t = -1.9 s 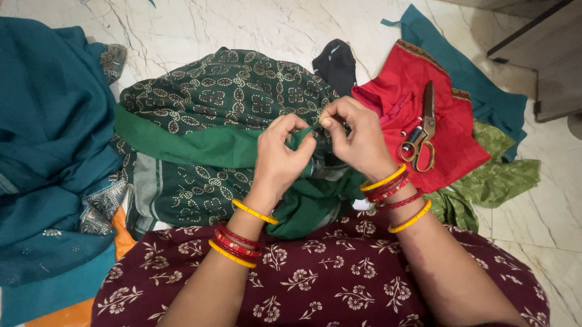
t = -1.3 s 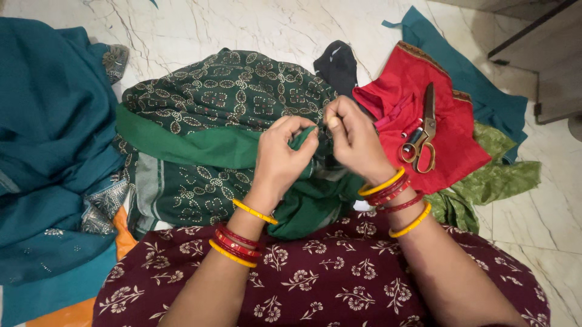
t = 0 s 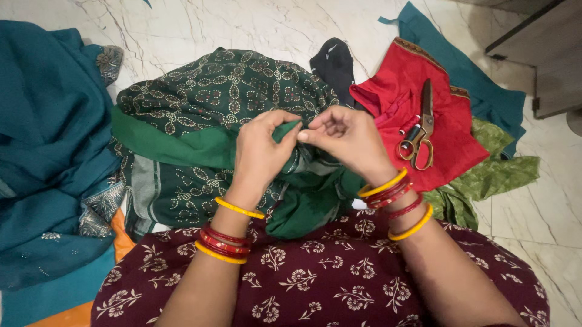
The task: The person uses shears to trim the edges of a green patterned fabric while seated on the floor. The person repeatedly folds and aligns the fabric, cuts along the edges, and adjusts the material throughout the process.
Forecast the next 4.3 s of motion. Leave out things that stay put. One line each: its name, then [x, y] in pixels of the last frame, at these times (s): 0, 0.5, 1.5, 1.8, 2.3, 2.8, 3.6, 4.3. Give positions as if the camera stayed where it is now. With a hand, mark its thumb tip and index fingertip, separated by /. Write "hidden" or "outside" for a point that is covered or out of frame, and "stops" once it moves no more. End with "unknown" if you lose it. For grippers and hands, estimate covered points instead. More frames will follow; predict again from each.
green patterned fabric with plain green lining: [232, 138] [231, 139] [233, 140] [231, 145] [234, 142] [241, 141] [244, 142] [237, 139]
left hand: [297, 128]/[295, 118] [301, 132]/[300, 124] [292, 124]/[292, 127] [288, 124]/[286, 124] [316, 138]/[316, 129] [248, 138]/[242, 127] [205, 94]/[204, 94] [284, 142]/[257, 133]
right hand: [306, 137]/[312, 129] [322, 126]/[328, 127] [399, 101]/[396, 88] [474, 63]/[491, 46] [314, 158]/[308, 119] [329, 125]/[320, 122] [373, 125]/[354, 111] [300, 152]/[295, 123]

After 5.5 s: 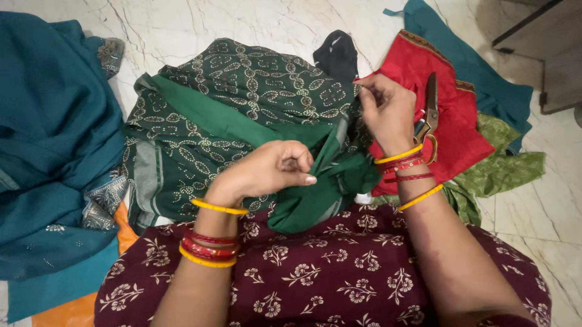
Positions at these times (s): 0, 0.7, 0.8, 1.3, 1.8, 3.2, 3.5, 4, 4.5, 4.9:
left hand: [313, 184]/[300, 175] [320, 127]/[310, 132] [317, 128]/[307, 132] [311, 125]/[310, 118] [307, 123]/[306, 115] [305, 126]/[298, 124] [305, 126]/[299, 123] [308, 130]/[303, 117] [304, 123]/[297, 118] [309, 123]/[300, 119]
right hand: [364, 90]/[361, 84] [358, 85]/[356, 81] [360, 81]/[361, 77] [360, 82]/[361, 76] [321, 122]/[316, 102] [323, 121]/[331, 109] [319, 121]/[323, 110] [318, 122]/[321, 115] [324, 118]/[327, 106] [337, 110]/[339, 98]

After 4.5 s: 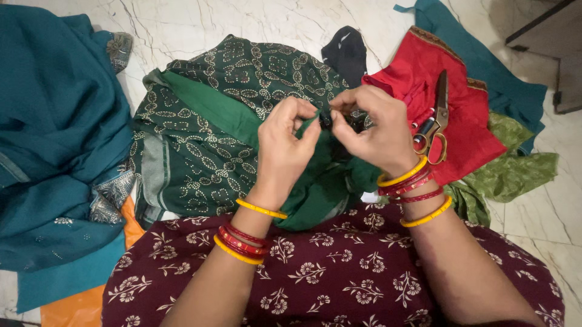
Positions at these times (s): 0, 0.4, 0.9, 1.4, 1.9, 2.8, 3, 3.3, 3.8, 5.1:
brass-handled shears: [439, 121] [439, 121] [439, 121] [439, 121] [439, 121] [439, 121] [439, 121] [439, 121] [436, 119] [359, 195]
left hand: [315, 121]/[308, 115] [320, 120]/[311, 116] [322, 124]/[316, 109] [333, 125]/[332, 120] [330, 122]/[336, 123] [317, 121]/[304, 118] [308, 126]/[298, 121] [307, 124]/[295, 126] [316, 119]/[304, 124] [307, 111]/[297, 104]
right hand: [336, 116]/[339, 104] [348, 108]/[351, 96] [349, 111]/[349, 96] [346, 110]/[337, 102] [348, 103]/[346, 106] [333, 123]/[336, 110] [347, 123]/[339, 109] [342, 147]/[349, 119] [414, 141]/[446, 126] [409, 227]/[382, 242]

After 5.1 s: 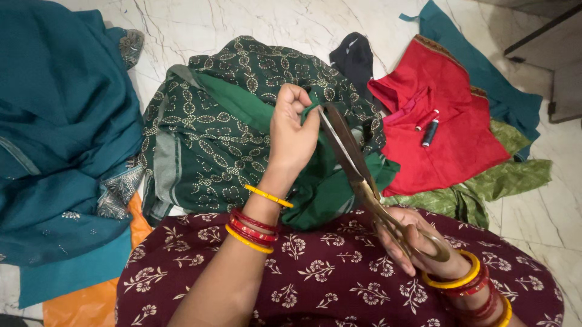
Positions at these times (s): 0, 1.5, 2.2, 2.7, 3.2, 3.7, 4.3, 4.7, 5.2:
brass-handled shears: [369, 193] [371, 185] [370, 69] [425, 51] [395, 64] [336, 153] [336, 155] [336, 153] [334, 148]
left hand: [318, 109]/[309, 101] [326, 116]/[321, 108] [328, 110]/[321, 102] [328, 110]/[319, 110] [304, 94]/[295, 92] [273, 83]/[265, 82] [268, 82]/[261, 81] [269, 82]/[262, 80] [277, 88]/[270, 84]
right hand: [419, 227]/[389, 242] [386, 229]/[384, 232] [338, 117]/[351, 110] [376, 97]/[396, 96] [366, 118]/[378, 121] [370, 178]/[358, 202] [371, 178]/[364, 204] [372, 176]/[365, 204] [352, 183]/[354, 193]

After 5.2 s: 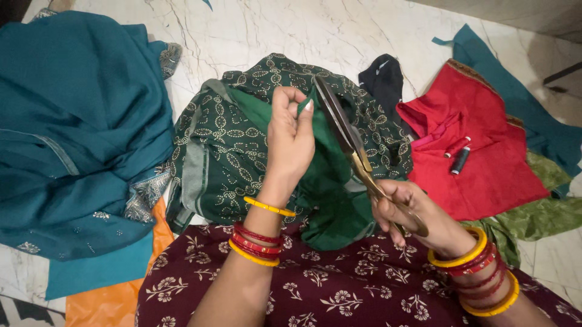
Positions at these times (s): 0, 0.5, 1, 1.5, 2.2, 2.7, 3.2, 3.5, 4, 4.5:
green patterned fabric with plain green lining: [287, 147] [289, 146] [285, 140] [286, 142] [287, 142] [276, 142] [286, 147] stops
brass-handled shears: [363, 165] [369, 153] [417, 92] [441, 87] [447, 88] [403, 125] [358, 181] [359, 181] [361, 179] [363, 173]
left hand: [309, 104]/[303, 100] [322, 105]/[314, 100] [361, 132]/[360, 133] [349, 128]/[348, 130] [357, 126]/[358, 123] [321, 105]/[326, 105] [292, 94]/[296, 93] [292, 94]/[297, 94] [300, 97]/[305, 91] [306, 99]/[307, 86]
right hand: [379, 202]/[379, 212] [375, 197]/[381, 201] [381, 140]/[397, 138] [397, 131]/[413, 133] [402, 138]/[417, 139] [409, 172]/[408, 192] [396, 209]/[394, 236] [397, 208]/[397, 237] [396, 204]/[393, 233] [399, 199]/[396, 225]

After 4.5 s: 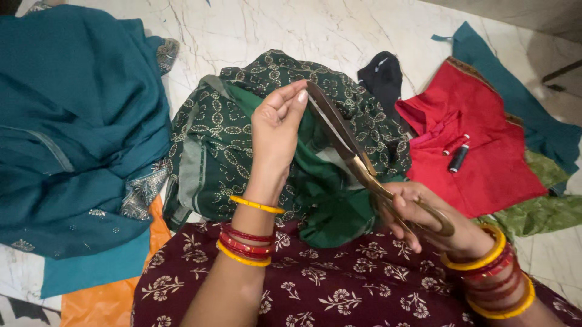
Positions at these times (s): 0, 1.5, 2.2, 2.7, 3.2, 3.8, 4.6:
green patterned fabric with plain green lining: [284, 144] [297, 139] [297, 117] [280, 91] [254, 119] [281, 111] [286, 150]
brass-handled shears: [362, 169] [442, 126] [458, 131] stops
left hand: [305, 95]/[306, 82] [317, 131]/[315, 121] [300, 132]/[300, 121] [277, 108]/[281, 92] [260, 153]/[258, 141] [290, 142]/[290, 122] [352, 123]/[346, 122]
right hand: [398, 195]/[395, 221] [419, 146]/[430, 151] [527, 275]/[529, 220] [534, 264]/[546, 219] [538, 247]/[557, 216] [550, 239]/[572, 224] [375, 118]/[375, 104]

